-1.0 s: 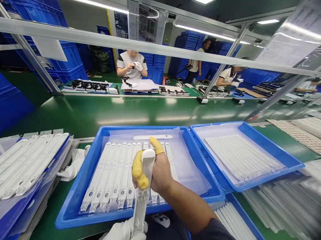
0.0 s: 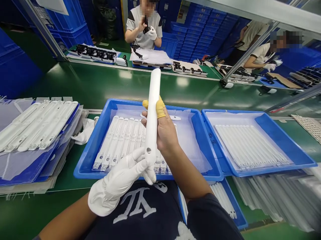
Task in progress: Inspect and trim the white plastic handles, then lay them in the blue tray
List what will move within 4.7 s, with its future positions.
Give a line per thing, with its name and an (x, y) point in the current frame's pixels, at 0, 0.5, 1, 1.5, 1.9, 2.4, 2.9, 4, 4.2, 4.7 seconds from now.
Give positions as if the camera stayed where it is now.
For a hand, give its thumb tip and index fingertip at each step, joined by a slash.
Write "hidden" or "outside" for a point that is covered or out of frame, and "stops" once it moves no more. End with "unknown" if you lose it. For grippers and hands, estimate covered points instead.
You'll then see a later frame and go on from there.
white plastic handle: (152, 123) (144, 125) (147, 118) (144, 124) (148, 131) (159, 130) (184, 149) (184, 141) stops
white plastic handle: (170, 117) (170, 117) (170, 117) (170, 117) (170, 117) (170, 117) (170, 117) (155, 134) (155, 150) (157, 153)
right hand: (156, 96)/(151, 94) (145, 101)/(133, 101) (149, 99)/(139, 99) (146, 102)/(141, 100) (160, 123)/(138, 135) (159, 115)/(150, 122) (179, 136)/(181, 134) (143, 125)/(140, 124) (157, 102)/(145, 118) (179, 97)/(147, 124)

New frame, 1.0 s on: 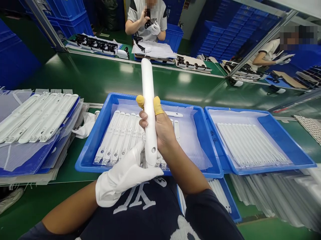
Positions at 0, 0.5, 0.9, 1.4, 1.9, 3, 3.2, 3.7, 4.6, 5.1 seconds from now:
white plastic handle: (149, 113) (147, 119) (151, 127) (162, 126) (185, 146) (187, 138) (187, 138) (187, 138) (187, 138) hidden
white plastic handle: (167, 113) (167, 113) (167, 113) (167, 113) (167, 113) (158, 130) (157, 147) (159, 149) (159, 120) (166, 117)
left hand: (163, 165)/(159, 152) (144, 143)/(153, 172) (156, 150)/(160, 147) (155, 156)/(156, 145) (149, 166)/(154, 155) (162, 162)/(163, 169) (156, 174)/(157, 176) (155, 181)/(155, 181) (162, 168)/(164, 179) (168, 163)/(163, 162)
right hand: (153, 94)/(142, 93) (150, 97)/(144, 94) (166, 118)/(141, 130) (163, 111)/(153, 118) (181, 133)/(183, 131) (147, 120)/(143, 119) (163, 96)/(148, 113) (185, 92)/(151, 120) (172, 92)/(143, 98) (166, 91)/(166, 86)

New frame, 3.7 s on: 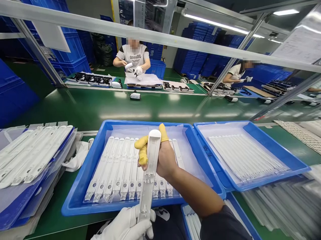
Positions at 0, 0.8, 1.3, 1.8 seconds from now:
white plastic handle: (149, 177) (142, 151) (150, 146) (147, 146)
left hand: (150, 216)/(151, 216) (151, 201)/(156, 214) (157, 193)/(154, 192) (143, 182)/(151, 199)
right hand: (165, 120)/(137, 148) (152, 122)/(128, 130) (147, 121)/(149, 115) (149, 122)/(148, 117)

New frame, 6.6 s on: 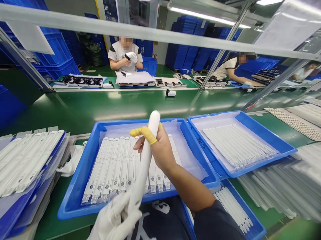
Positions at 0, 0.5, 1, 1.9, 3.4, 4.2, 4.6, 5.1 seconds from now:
white plastic handle: (144, 163) (146, 145) (184, 157) (182, 157) (182, 160) stops
bunch of white plastic handles: (217, 147) (217, 147) (217, 147) (217, 147) hidden (215, 149) (216, 153) (197, 148)
left hand: (135, 206)/(136, 192) (151, 187)/(144, 158) (138, 198)/(143, 176) (109, 152)/(114, 147) (168, 169)/(173, 160) stops
right hand: (140, 123)/(145, 125) (143, 133)/(136, 139) (181, 157)/(181, 153) (183, 158)/(181, 154) (183, 164)/(182, 160) (220, 158)/(223, 156) (217, 157)/(220, 156) (203, 157)/(206, 153)

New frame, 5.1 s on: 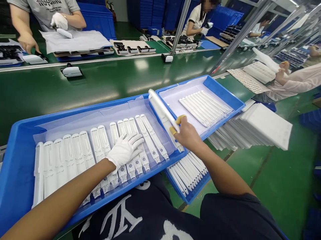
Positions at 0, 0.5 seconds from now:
bunch of white plastic handles: (166, 120) (155, 119)
right hand: (172, 127)/(175, 122) (168, 126)/(166, 121)

